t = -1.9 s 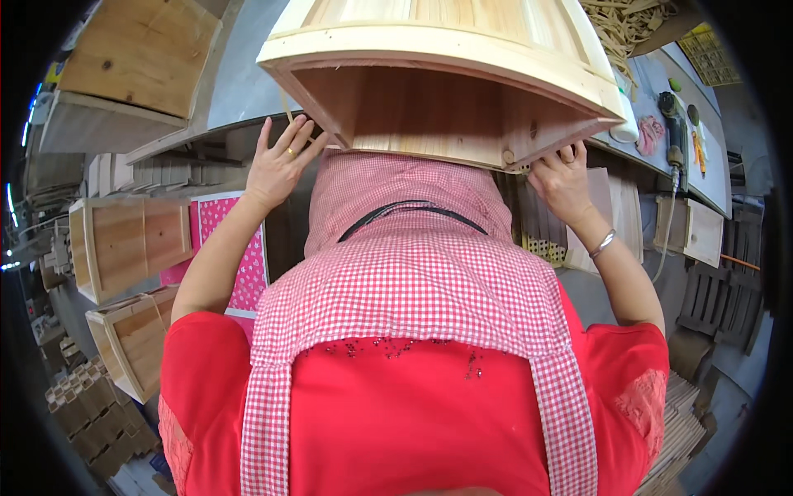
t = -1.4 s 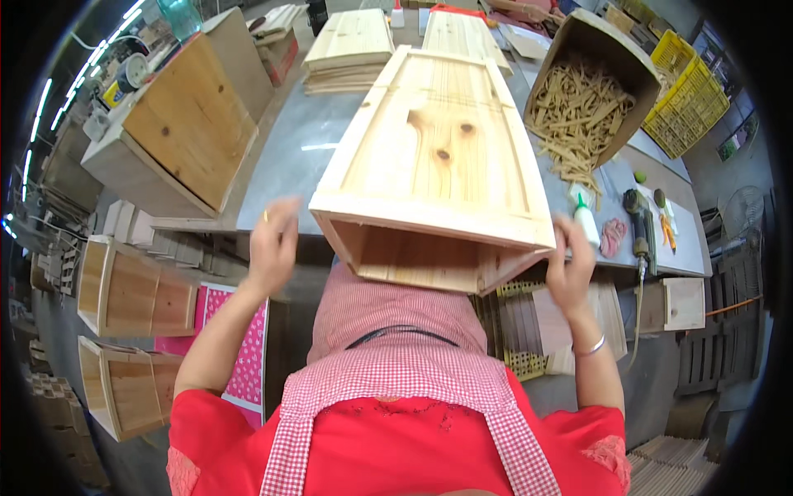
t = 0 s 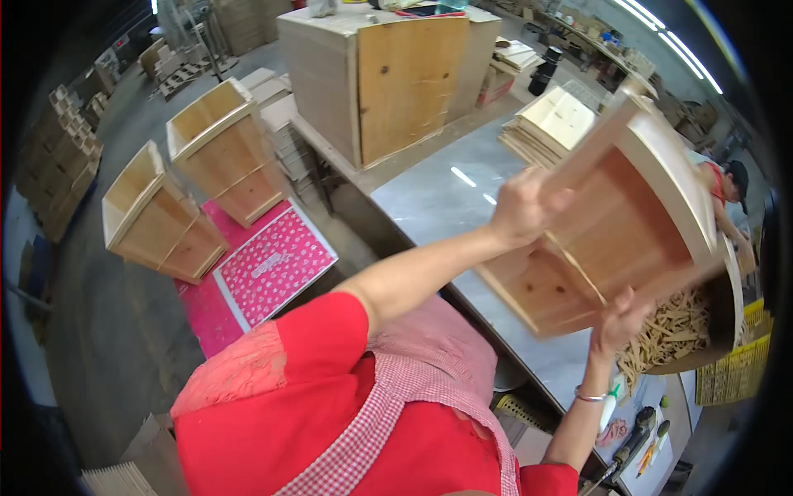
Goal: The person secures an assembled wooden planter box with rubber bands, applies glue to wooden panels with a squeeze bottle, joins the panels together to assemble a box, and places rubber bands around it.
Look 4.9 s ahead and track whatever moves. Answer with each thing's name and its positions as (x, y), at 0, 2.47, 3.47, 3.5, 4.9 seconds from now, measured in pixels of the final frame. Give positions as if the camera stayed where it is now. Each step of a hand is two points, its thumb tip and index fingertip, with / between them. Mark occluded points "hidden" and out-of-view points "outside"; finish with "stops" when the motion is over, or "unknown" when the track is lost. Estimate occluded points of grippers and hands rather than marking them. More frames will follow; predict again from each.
wooden planter box: (601, 223) (527, 160) (523, 154) (525, 154) (614, 204)
tan rubber band: (575, 267) (519, 116) (521, 118) (523, 118) (614, 245)
pink cloth rag: (612, 433) (535, 340) (588, 238) (588, 236) (598, 241)
left hand: (580, 185)/(563, 169) outside outside outside (676, 84)/(660, 102)
right hand: (639, 287)/(658, 279) (522, 354)/(530, 337) (578, 240)/(583, 236) (571, 240)/(576, 234) (599, 240)/(589, 242)

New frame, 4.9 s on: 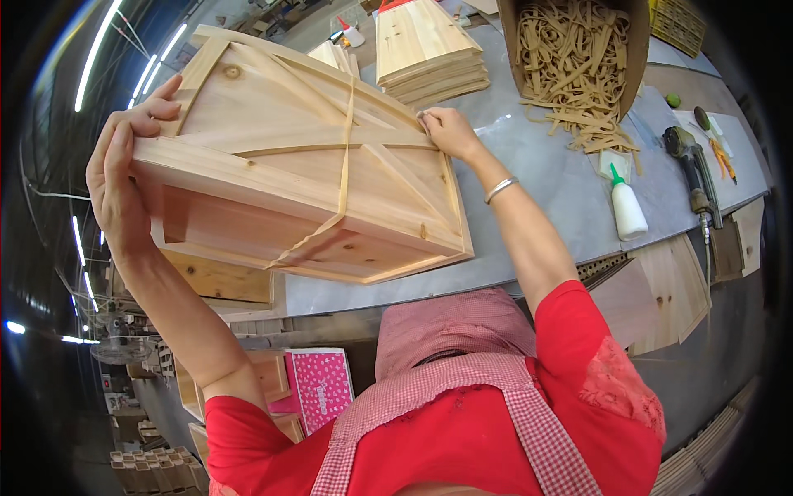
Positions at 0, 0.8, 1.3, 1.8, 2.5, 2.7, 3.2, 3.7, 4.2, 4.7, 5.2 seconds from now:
wooden planter box: (304, 161) (311, 248) (305, 230) (334, 224) (296, 193) (256, 195) (265, 115) (271, 116) (315, 123) (317, 135) (298, 141)
tan rubber band: (343, 186) (351, 253) (364, 234) (413, 202) (384, 230) (348, 255) hidden hidden hidden hidden hidden
pink cloth rag: (423, 120) (654, 189) stops
left hand: (121, 125)/(152, 133) (199, 77)/(206, 57) (152, 201)/(148, 183) (173, 176)/(187, 157) (215, 179)/(215, 161) (177, 210)/(154, 188) (177, 247)/(163, 223) (204, 75)/(228, 71) (232, 68)/(257, 75) (226, 75)/(253, 83) (200, 118)/(224, 120)
right hand: (423, 116)/(425, 126) (648, 151)/(653, 135) (332, 4)/outside outside outside outside/(345, 14) (334, 36)/(357, 53) outside outside outside/(372, 7) (340, 37)/(358, 56)

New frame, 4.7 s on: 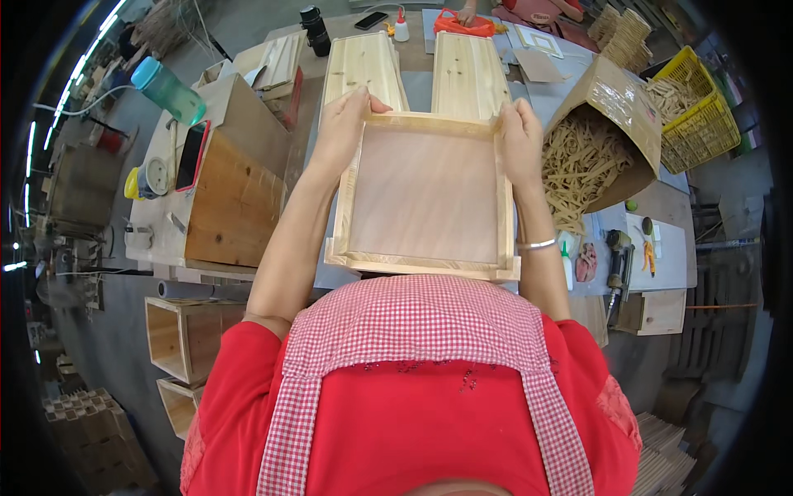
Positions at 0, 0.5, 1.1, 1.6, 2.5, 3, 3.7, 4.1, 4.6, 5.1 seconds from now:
wooden planter box: (424, 195) (405, 191) (403, 194) (399, 201) (378, 202) (408, 198) stops
pink cloth rag: (586, 262) (586, 262) (586, 262) (586, 262) (586, 262) (586, 262) (595, 223) (618, 221) (590, 268) (595, 273)
left hand: (362, 93)/(382, 116) (305, 111)/(330, 125) (283, 189)/(303, 189) (326, 99)/(350, 117) (309, 75)/(354, 101) (224, 37)/(302, 17) (588, 85)/(574, 122) (634, 231)/(625, 218) unknown
right hand: (502, 107)/(505, 127) (508, 194)/(504, 201) (477, 93)/(474, 111) (477, 101)/(474, 118) (445, 116)/(443, 99) (509, 143)/(502, 139) (587, 231)/(594, 225) (604, 214)/(613, 214) (583, 272)/(596, 274) (564, 217)/(570, 213)

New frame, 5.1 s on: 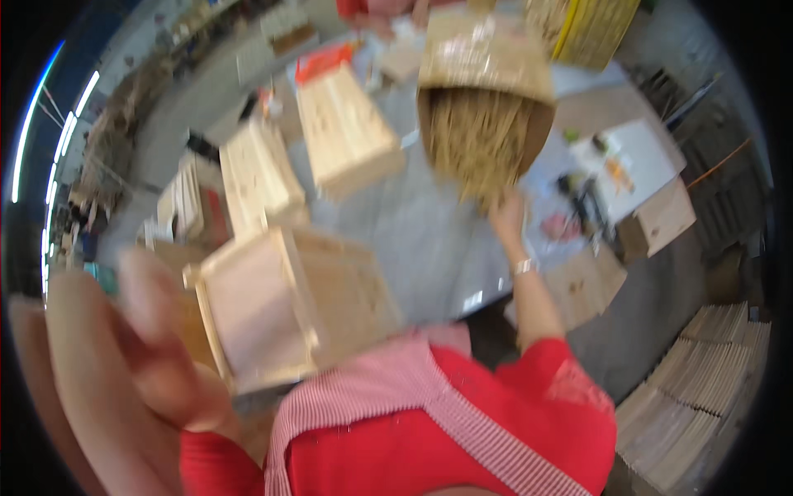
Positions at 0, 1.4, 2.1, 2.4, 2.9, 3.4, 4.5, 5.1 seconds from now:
wooden planter box: (287, 306) (287, 306) (287, 306) (287, 306) (287, 306) (287, 306) (263, 300) (279, 276)
tan rubber band: (496, 198) (269, 306) (215, 247) (254, 328) (271, 381) (291, 368) (283, 361) (303, 338)
left hand: (89, 438)/(92, 408) (228, 338)/(166, 294) (188, 296)/(179, 305) (230, 388)/(211, 362) (247, 382)/(222, 383) (230, 371)/(215, 344) (192, 314)/(192, 292) (216, 308)/(240, 288)
right hand: (490, 195)/(495, 186) (268, 300)/(267, 292) (298, 193)/(327, 187) (340, 334)/(351, 282) (357, 349)/(362, 341) (349, 329)/(330, 301) (273, 275)/(271, 232) (368, 266)/(373, 265)

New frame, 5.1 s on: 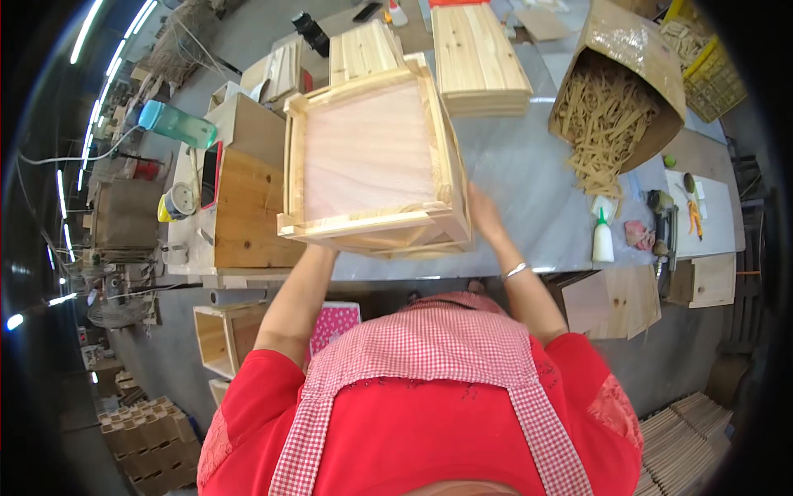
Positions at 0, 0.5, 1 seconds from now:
wooden planter box: (374, 161) (368, 192) (368, 132)
tan rubber band: (378, 231) (333, 82) hidden
left hand: (304, 162)/(334, 154) (257, 137)/(319, 121) (236, 167)/(289, 136)
right hand: (468, 185)/(468, 189) (495, 140)/(475, 130) (539, 191)/(523, 150)

